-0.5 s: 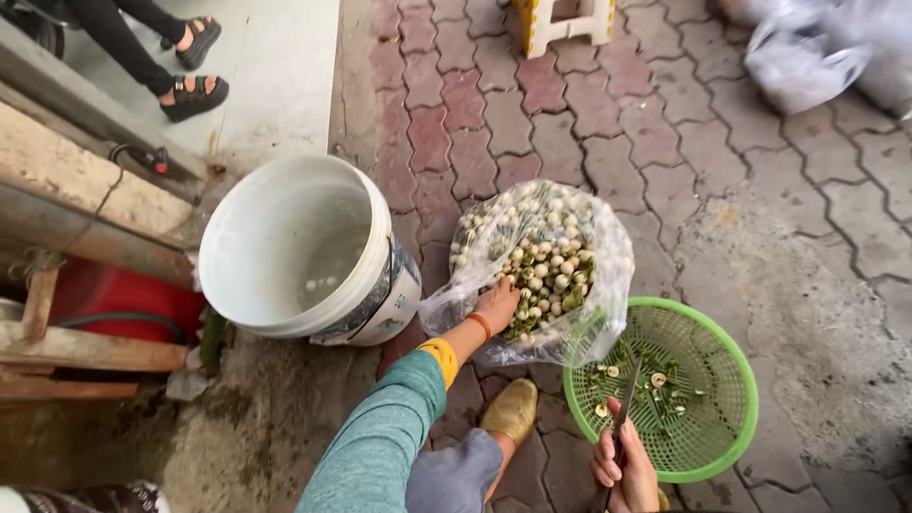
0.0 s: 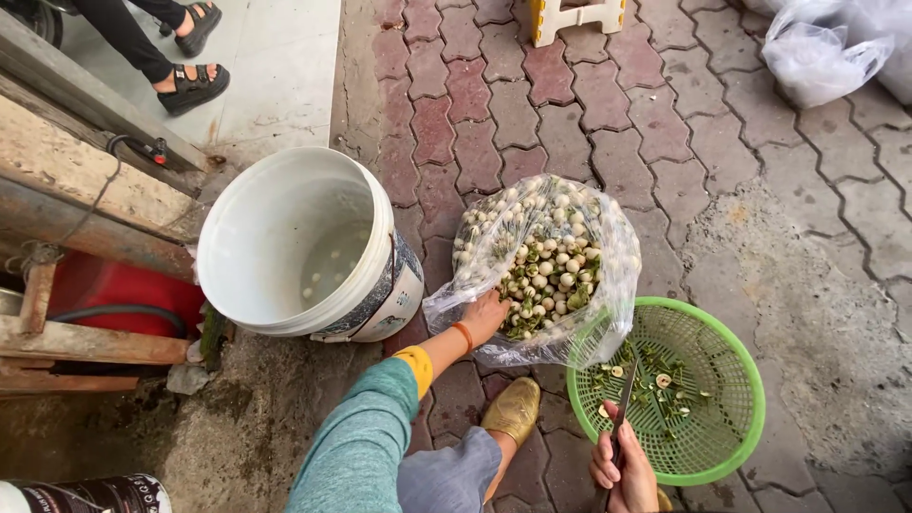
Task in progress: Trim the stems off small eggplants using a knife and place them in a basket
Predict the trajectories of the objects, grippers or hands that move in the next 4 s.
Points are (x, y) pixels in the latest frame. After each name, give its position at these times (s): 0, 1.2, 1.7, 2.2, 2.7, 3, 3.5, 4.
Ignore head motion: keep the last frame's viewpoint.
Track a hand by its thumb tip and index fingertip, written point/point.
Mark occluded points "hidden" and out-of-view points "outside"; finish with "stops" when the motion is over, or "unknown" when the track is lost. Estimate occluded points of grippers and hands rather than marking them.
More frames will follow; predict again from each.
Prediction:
dark-handled knife: (621, 410) (605, 424) (602, 409) (650, 432) (617, 437) (623, 448) (629, 431) (633, 428)
small white eggplant: hidden (609, 419) (602, 420) (611, 395) (601, 415) (584, 401) hidden hidden
left hand: (486, 316)/(502, 307) (597, 416)/(601, 403) (594, 419)/(598, 406) (605, 395)/(617, 388) (601, 414)/(606, 398) (581, 409)/(588, 390) (531, 319)/(536, 308) (524, 318)/(522, 307)
right hand: (619, 429)/(606, 404) (601, 447)/(613, 406) (600, 438)/(607, 410) (646, 431)/(672, 398) (626, 443)/(618, 406) (622, 441)/(627, 391) (628, 434)/(633, 405) (632, 432)/(639, 407)

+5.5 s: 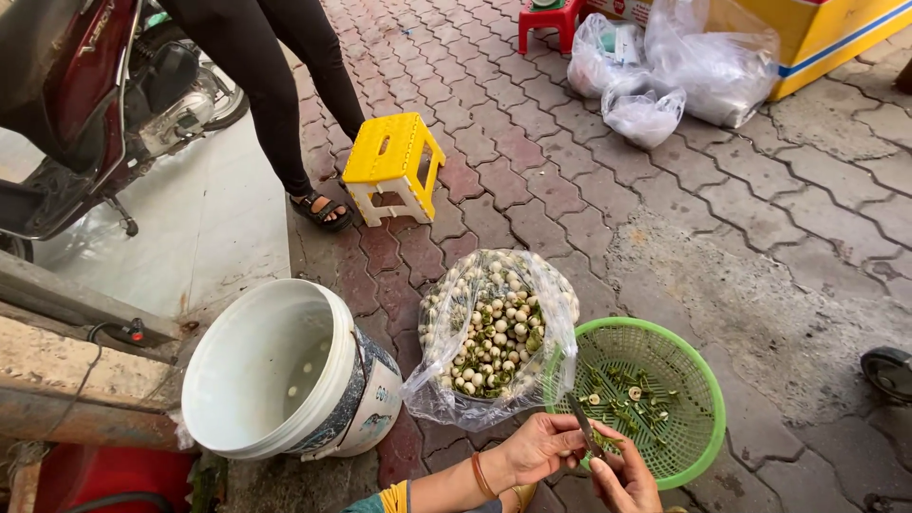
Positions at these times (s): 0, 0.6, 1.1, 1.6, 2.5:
dark-handled knife: (587, 432) (618, 463) (642, 492) (602, 473) (631, 475)
small white eggplant: hidden (583, 479) (557, 447) (560, 440) hidden
small white eggplant: (593, 447) (601, 462) (582, 426) (583, 441) (587, 442)
left hand: (584, 436)/(597, 431) (592, 463)/(613, 451) (575, 428)/(582, 408) (587, 460)/(584, 431) (577, 444)/(592, 427)
right hand: (594, 461)/(592, 423) (626, 483)/(612, 465) (637, 463)/(654, 427) (604, 481)/(595, 438) (625, 460)/(625, 421)

